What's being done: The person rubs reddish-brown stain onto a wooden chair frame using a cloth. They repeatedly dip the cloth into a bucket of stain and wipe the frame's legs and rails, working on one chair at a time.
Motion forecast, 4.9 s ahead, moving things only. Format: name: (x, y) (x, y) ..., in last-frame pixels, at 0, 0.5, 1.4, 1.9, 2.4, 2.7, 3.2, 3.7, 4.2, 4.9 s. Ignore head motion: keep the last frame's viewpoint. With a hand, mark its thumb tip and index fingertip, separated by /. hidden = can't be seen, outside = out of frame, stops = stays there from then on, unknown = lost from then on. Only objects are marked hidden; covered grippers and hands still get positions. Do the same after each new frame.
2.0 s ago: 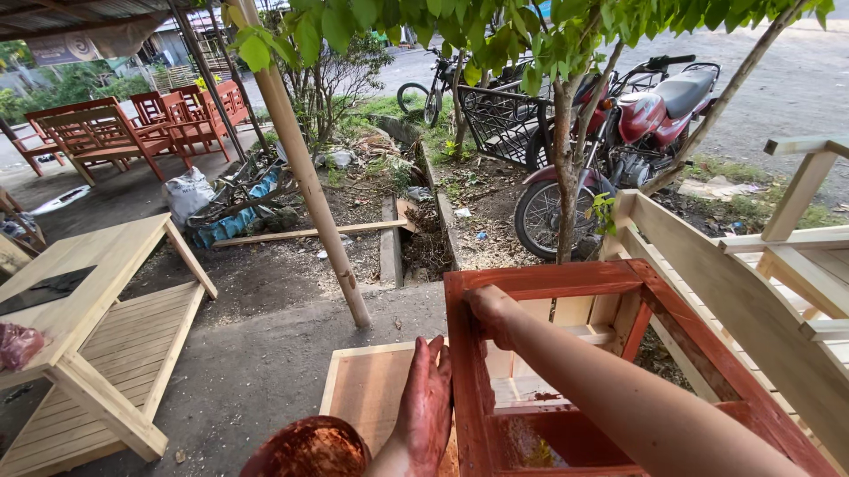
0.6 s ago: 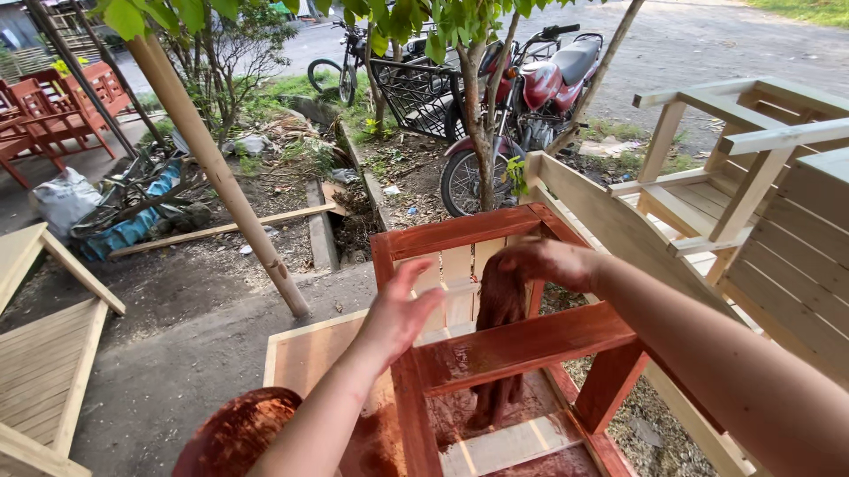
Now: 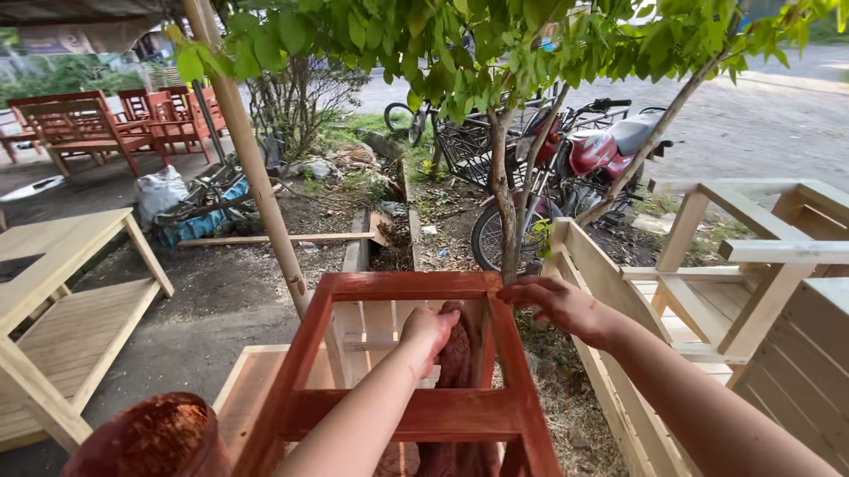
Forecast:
stain-soaked reddish-brown cloth: (455, 358) (467, 367) (499, 379) (503, 382) (484, 382) (480, 377) (436, 362) (481, 370) (489, 385) (498, 374)
left hand: (461, 308)/(465, 315) (475, 296)/(479, 309) (508, 352)/(503, 370) (509, 336)/(502, 357) (497, 304)/(489, 313) (482, 294)/(479, 302) (428, 286)/(435, 299) (494, 290)/(494, 299) (499, 343)/(496, 355) (507, 356)/(507, 371)
right hand: (525, 291)/(502, 290) (594, 326)/(569, 333) (555, 328)/(537, 337) (593, 342)/(570, 349) (605, 346)/(586, 357) (603, 347)/(585, 356) (580, 341)/(561, 352) (602, 344)/(582, 354) (567, 329)/(550, 339) (576, 334)/(557, 343)

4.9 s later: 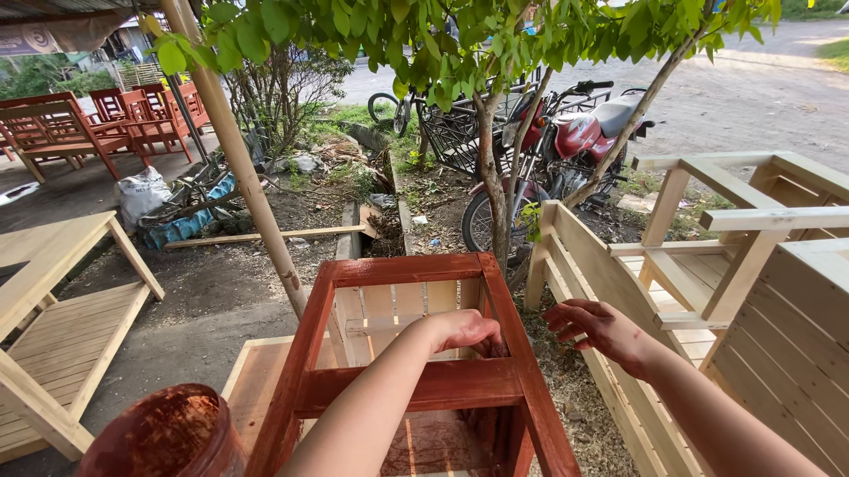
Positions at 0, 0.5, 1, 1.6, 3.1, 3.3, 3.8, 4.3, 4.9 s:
stain-soaked reddish-brown cloth: (491, 350) (441, 356) (377, 406) (411, 317) (433, 319) (414, 311) (419, 339) (387, 349) (472, 349)
left hand: (498, 332)/(499, 347) (432, 324)/(439, 345) (373, 316)/(373, 331) (389, 260)/(396, 280) (410, 292)/(418, 261) (352, 326)/(339, 283) (301, 359)/(306, 338) (327, 364)/(339, 352) (312, 351)/(321, 344)
right hand: (564, 306)/(546, 316) (546, 298)/(530, 310) (504, 302)/(490, 313) (418, 326)/(419, 300) (442, 308)/(439, 278) (440, 284)/(446, 273) (398, 299)/(426, 272) (371, 358)/(382, 338) (458, 364)/(469, 343)

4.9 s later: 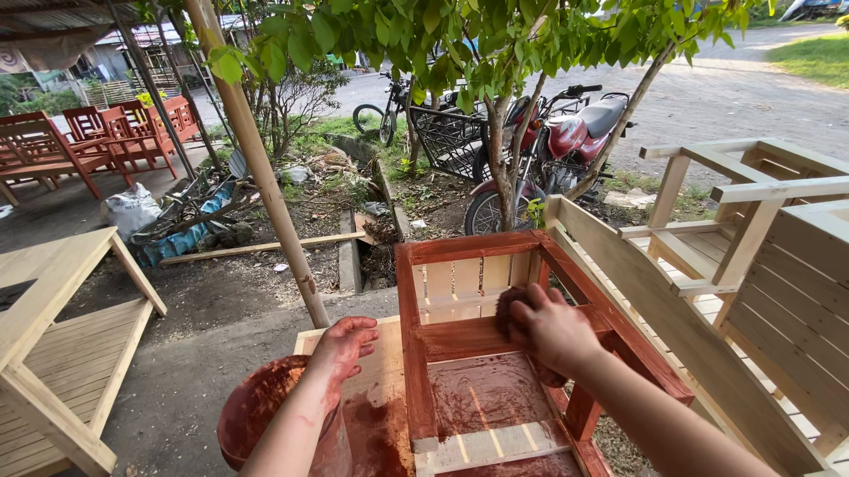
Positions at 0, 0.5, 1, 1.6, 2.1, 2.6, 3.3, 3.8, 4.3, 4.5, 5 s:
stain-soaked reddish-brown cloth: (520, 318) (629, 349) (574, 311) (550, 307) (454, 331) (420, 315) (452, 335) (590, 317) (491, 319) (495, 317) (422, 336)
left hand: (370, 332)/(375, 327) (384, 331)/(387, 325) (384, 334)/(386, 329) (366, 332)/(370, 330) (356, 343)/(363, 343) (333, 352)/(341, 349) (343, 345)/(352, 344) (365, 337)/(370, 337) (348, 335)/(356, 335) (336, 335)/(349, 335) (353, 337)/(362, 336)
right hand: (509, 332)/(515, 313) (596, 320)/(590, 308) (548, 281)/(557, 267) (535, 305)/(550, 303) (448, 323)/(462, 322) (397, 291)/(411, 284) (445, 343)/(453, 323) (586, 319)/(581, 303) (482, 322)/(480, 317) (483, 301)/(486, 295) (410, 345)/(424, 337)

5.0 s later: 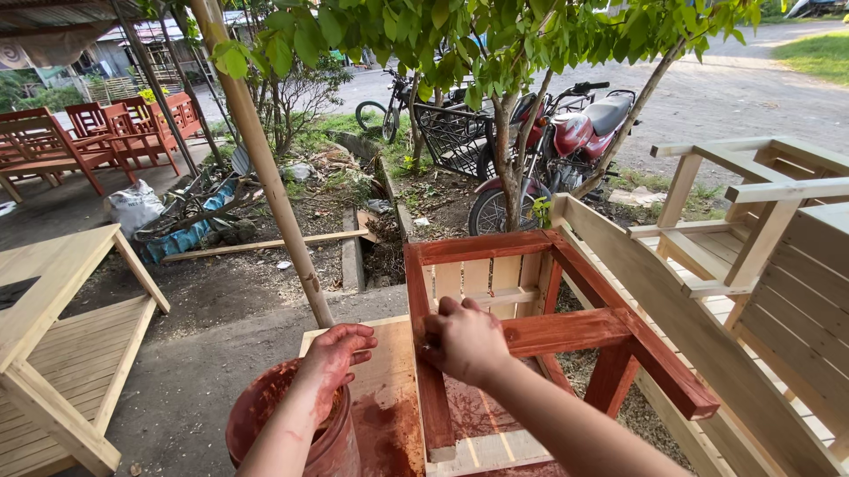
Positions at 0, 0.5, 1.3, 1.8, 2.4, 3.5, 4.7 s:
stain-soaked reddish-brown cloth: (432, 337) (592, 313) (460, 337) (610, 315) (698, 388) (568, 244) (610, 298)
left hand: (363, 337)/(371, 336) (372, 337)/(377, 337) (354, 340)/(363, 338) (363, 337)/(376, 336) (388, 323)/(397, 320) (360, 311)/(363, 311) (341, 348)/(348, 345)
right hand: (421, 346)/(435, 337) (573, 321)/(587, 312) (444, 339)/(457, 325) (589, 313)/(605, 303) (680, 378)/(700, 377) (563, 223)/(556, 212) (598, 306)/(606, 293)

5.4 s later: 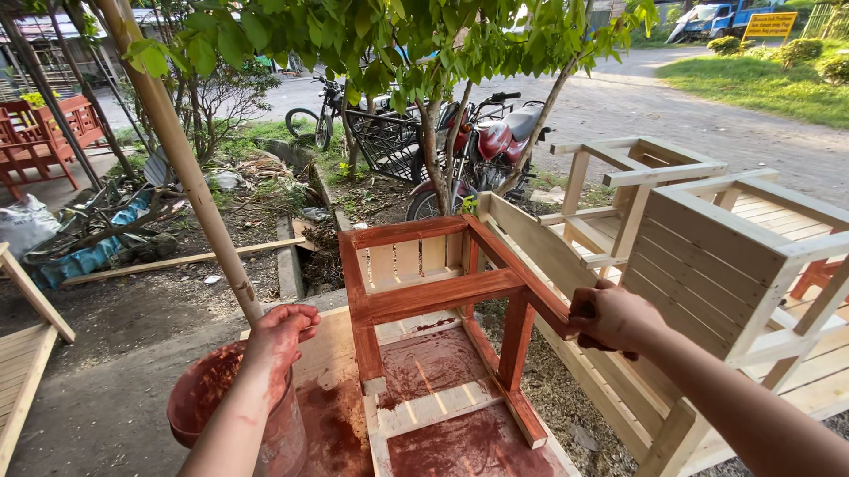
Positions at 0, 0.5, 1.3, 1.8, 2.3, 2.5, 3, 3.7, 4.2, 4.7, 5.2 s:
stain-soaked reddish-brown cloth: (589, 326) (502, 239) (442, 237) (369, 250) (331, 252) (334, 265) (347, 301) (354, 376) (380, 400) (451, 367) (460, 358)
left hand: (309, 316)/(315, 317) (291, 306)/(296, 305) (248, 323)/(253, 321) (226, 336)/(233, 334) (171, 364)/(179, 360) (195, 354)/(201, 352) (210, 369)/(217, 362) (243, 376)/(252, 370) (291, 366)/(298, 363) (308, 369)/(309, 365) (310, 361)/(315, 354)
right hand: (569, 321)/(578, 314) (488, 229)/(488, 226) (437, 237)/(441, 228) (363, 248)/(371, 242) (326, 263)/(328, 250) (330, 277)/(331, 262) (345, 315)/(347, 300) (350, 390)/(355, 366) (374, 429)/(365, 408) (441, 359)/(445, 348) (472, 330)/(466, 331)

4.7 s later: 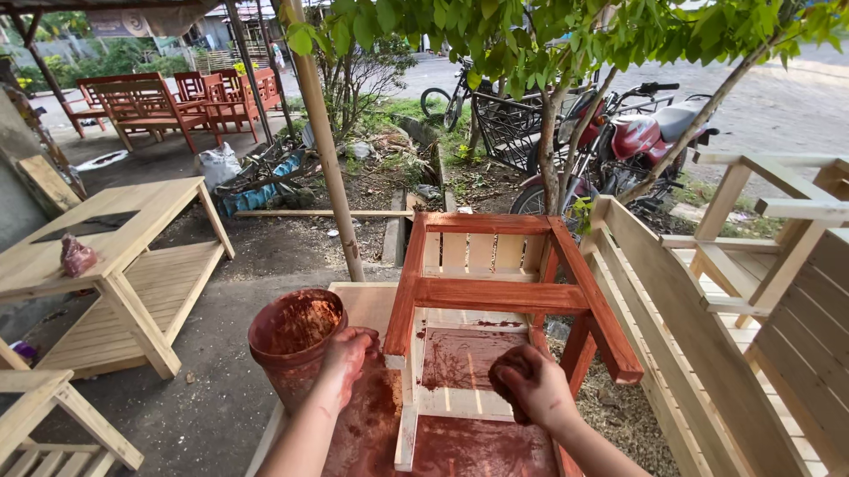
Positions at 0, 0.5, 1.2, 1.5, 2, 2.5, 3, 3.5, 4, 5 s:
stain-soaked reddish-brown cloth: (512, 379) (524, 373) (571, 348) (492, 350) (484, 355) (610, 281) (570, 297) (441, 293) (473, 255) (475, 365)
left hand: (373, 337)/(376, 334) (378, 330)/(385, 325) (413, 322)/(419, 322) (404, 325)/(411, 324) (389, 316)/(396, 315) (384, 304)/(391, 303) (381, 301)/(387, 302) (378, 300)/(386, 301) (343, 306)/(350, 303) (444, 337)/(444, 323)
right hand: (503, 368)/(511, 357) (544, 348)/(539, 346) (593, 331)/(614, 346) (508, 334)/(523, 342) (484, 333)/(490, 321) (600, 248)/(611, 244) (558, 291)/(573, 282) (433, 295)/(446, 288) (471, 225)/(473, 225) (456, 359)/(469, 344)

